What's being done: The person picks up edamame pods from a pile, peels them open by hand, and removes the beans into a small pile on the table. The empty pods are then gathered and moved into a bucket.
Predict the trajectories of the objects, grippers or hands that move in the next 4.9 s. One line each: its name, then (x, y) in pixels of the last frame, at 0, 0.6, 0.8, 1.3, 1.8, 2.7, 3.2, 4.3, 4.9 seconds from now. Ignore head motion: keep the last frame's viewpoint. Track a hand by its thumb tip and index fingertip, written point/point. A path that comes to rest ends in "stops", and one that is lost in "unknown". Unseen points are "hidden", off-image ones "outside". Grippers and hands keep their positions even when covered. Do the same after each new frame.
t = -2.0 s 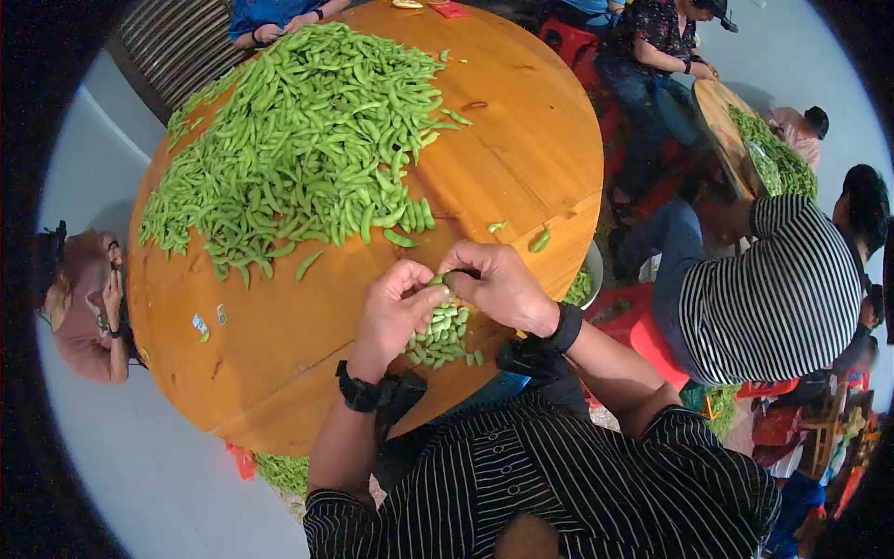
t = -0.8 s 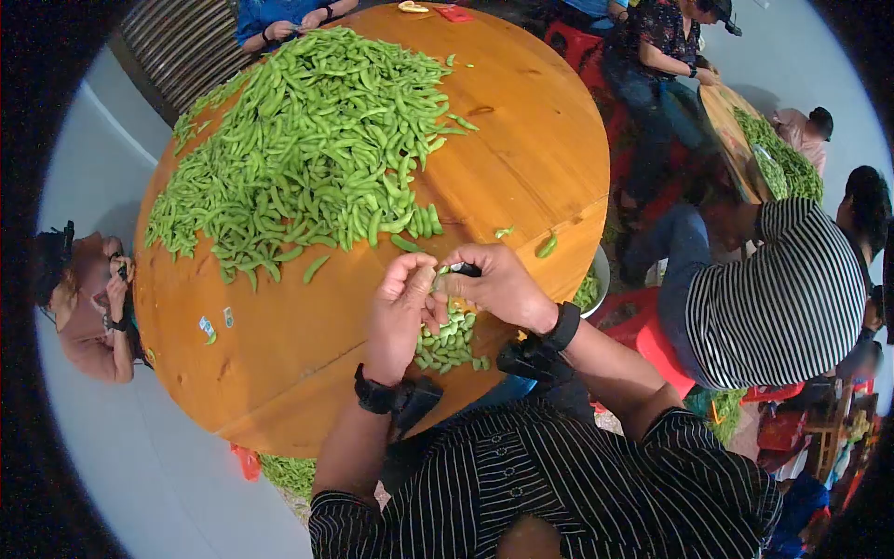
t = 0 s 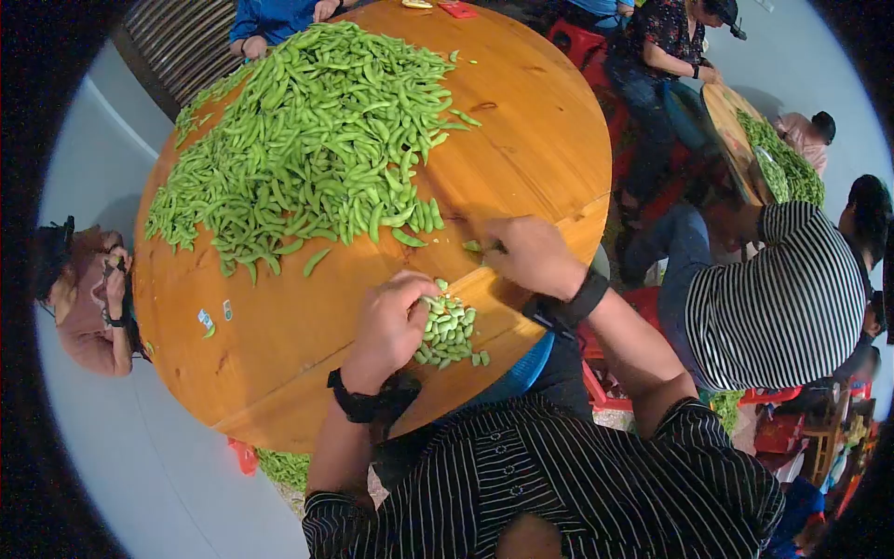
small dark metal blade tool: (497, 247) (475, 257) (470, 261) (474, 266) (471, 271) (477, 272) (472, 272) (473, 267) (469, 262)
green edamame pod: (472, 246) (512, 236) stops
green edamame pod: (408, 239) (414, 261) (418, 265) (446, 270) (445, 274) (447, 282) (446, 280) (452, 297) (458, 294)
left hand: (423, 298)/(434, 288) (401, 261)/(395, 259) (411, 275)/(401, 269) (443, 280)/(444, 278) (440, 285)/(440, 283) (453, 290)/(446, 288) (438, 276)/(445, 290) (444, 285)/(442, 287) (448, 290)/(446, 287)
right hand: (490, 255)/(495, 244) (478, 268)/(467, 255) (471, 268)/(461, 251) (465, 275)/(463, 262) (460, 277)/(461, 267) (464, 280)/(457, 277) (463, 279)/(458, 275) (454, 275)/(452, 278) (451, 274)/(453, 278)

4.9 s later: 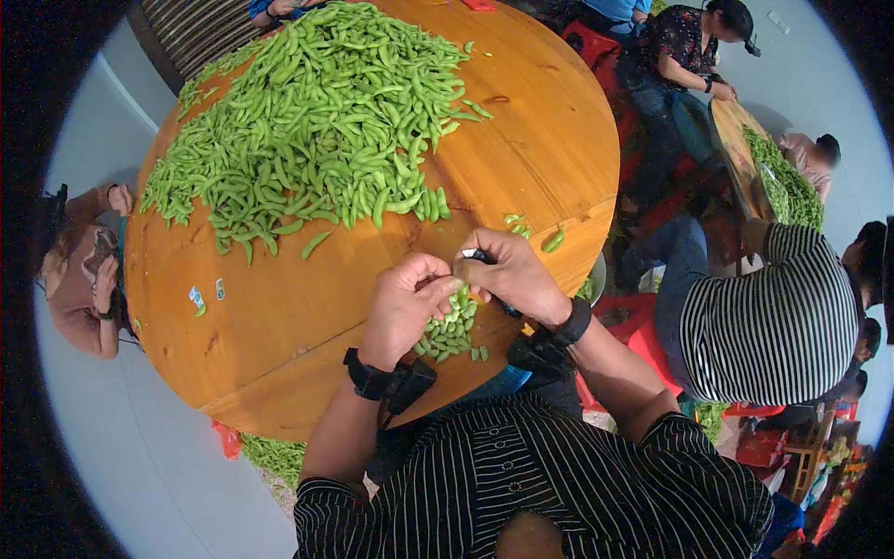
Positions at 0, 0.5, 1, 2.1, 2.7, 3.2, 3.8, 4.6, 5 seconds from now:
small dark metal blade tool: (476, 254) (486, 243) (484, 261) (555, 238) (525, 251) (499, 263) (474, 265) (470, 263) (479, 264)
green edamame pod: (462, 286) (470, 280) (460, 282) (515, 244) hidden hidden hidden hidden hidden
green edamame pod: hidden hidden hidden hidden hidden (435, 192) (452, 258) (453, 260) (458, 268)
left hand: (453, 281)/(450, 279) (445, 283)/(437, 280) (462, 297)/(451, 295) (426, 295)/(414, 295) (466, 279)/(458, 257) (427, 217)/(424, 207) (444, 269)/(447, 267) (444, 279)/(440, 277) (470, 287)/(451, 275)
right hand: (458, 265)/(458, 270) (468, 255)/(473, 242) (465, 271)/(474, 262) (541, 241)/(544, 234) (519, 239)/(524, 231) (498, 269)/(487, 260) (467, 273)/(457, 274) (465, 269)/(461, 264) (472, 275)/(472, 281)

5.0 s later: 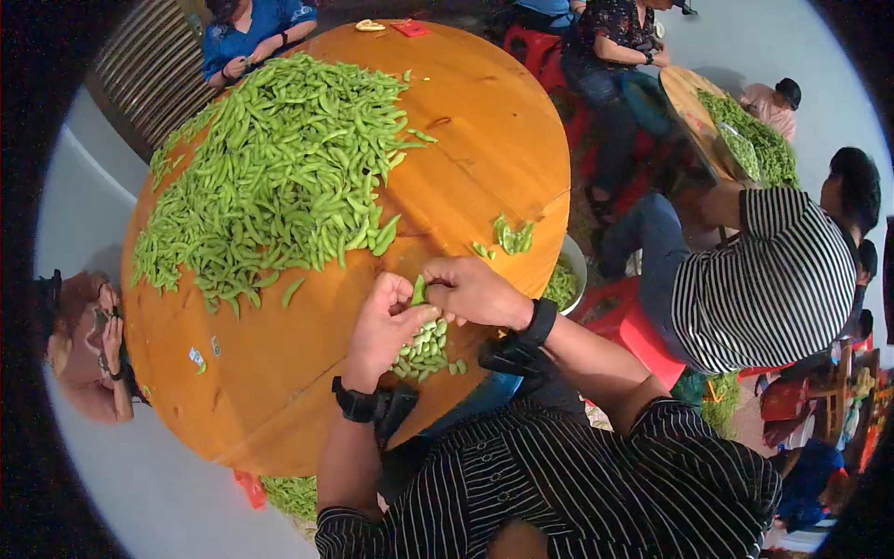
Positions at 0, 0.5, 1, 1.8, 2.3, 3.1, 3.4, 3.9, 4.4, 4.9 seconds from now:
small dark metal blade tool: (437, 284) (433, 285) (443, 282) (434, 293) (457, 266) (441, 264) (433, 268) (431, 270) (436, 270) (442, 269)
green edamame pod: (418, 291) (414, 286) (415, 294) (409, 288) (436, 267) (497, 227) stops
green edamame pod: (386, 240) (386, 240) (386, 240) (386, 240) (386, 240) (393, 256) (409, 279) (415, 278) stops
left hand: (433, 306)/(413, 298) (412, 295)/(412, 288) (405, 286)/(417, 299) (407, 298)/(414, 290) (403, 301)/(409, 291) (385, 275)/(377, 271) (400, 295)/(400, 295) (414, 294)/(410, 288) (404, 291)/(415, 297) (416, 297)/(417, 294)
right hand: (432, 294)/(434, 301) (430, 290)/(431, 290) (437, 297)/(432, 301) (427, 295)/(436, 295) (447, 269)/(455, 267) (437, 271)/(431, 257) (428, 275)/(418, 270) (431, 278)/(428, 266) (427, 283)/(417, 278) (424, 284)/(419, 286)

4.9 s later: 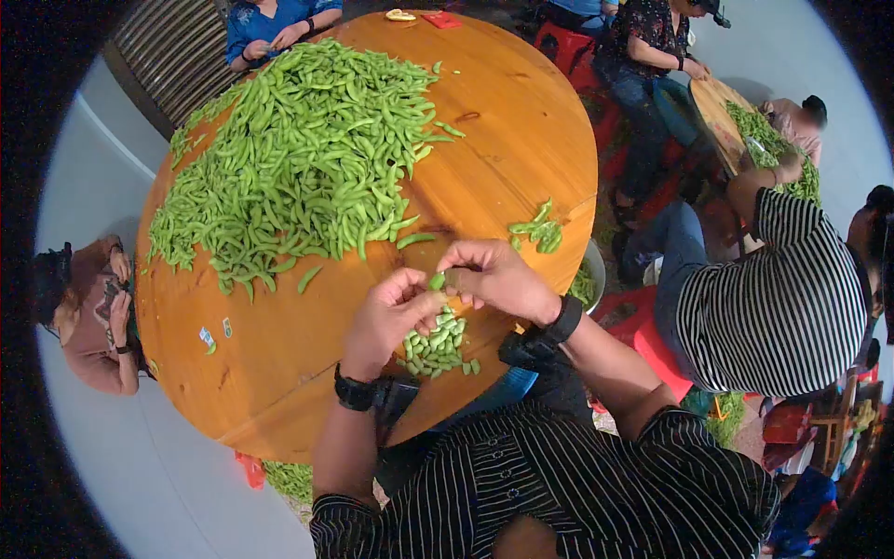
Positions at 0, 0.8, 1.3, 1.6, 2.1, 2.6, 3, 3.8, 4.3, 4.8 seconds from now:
green edamame pod: (437, 281) (422, 286) (434, 293) (445, 294) (443, 289) (447, 293) (450, 290) (449, 292) (487, 267) (518, 246)
left hand: (436, 294)/(436, 291) (416, 280)/(419, 302) (430, 285)/(433, 309) (430, 295)/(424, 307) (450, 307)/(431, 304) (443, 311)/(424, 311) (440, 307)/(443, 310) (435, 285)/(437, 279) (443, 294)/(425, 277) (449, 303)/(445, 295)
right hand: (444, 282)/(439, 284) (453, 274)/(454, 278) (437, 285)/(434, 286) (451, 271)/(454, 270) (454, 274)/(459, 269) (449, 287)/(457, 276) (449, 286)/(456, 285) (456, 293)/(460, 286) (453, 307)/(454, 307) (448, 299)/(455, 297)

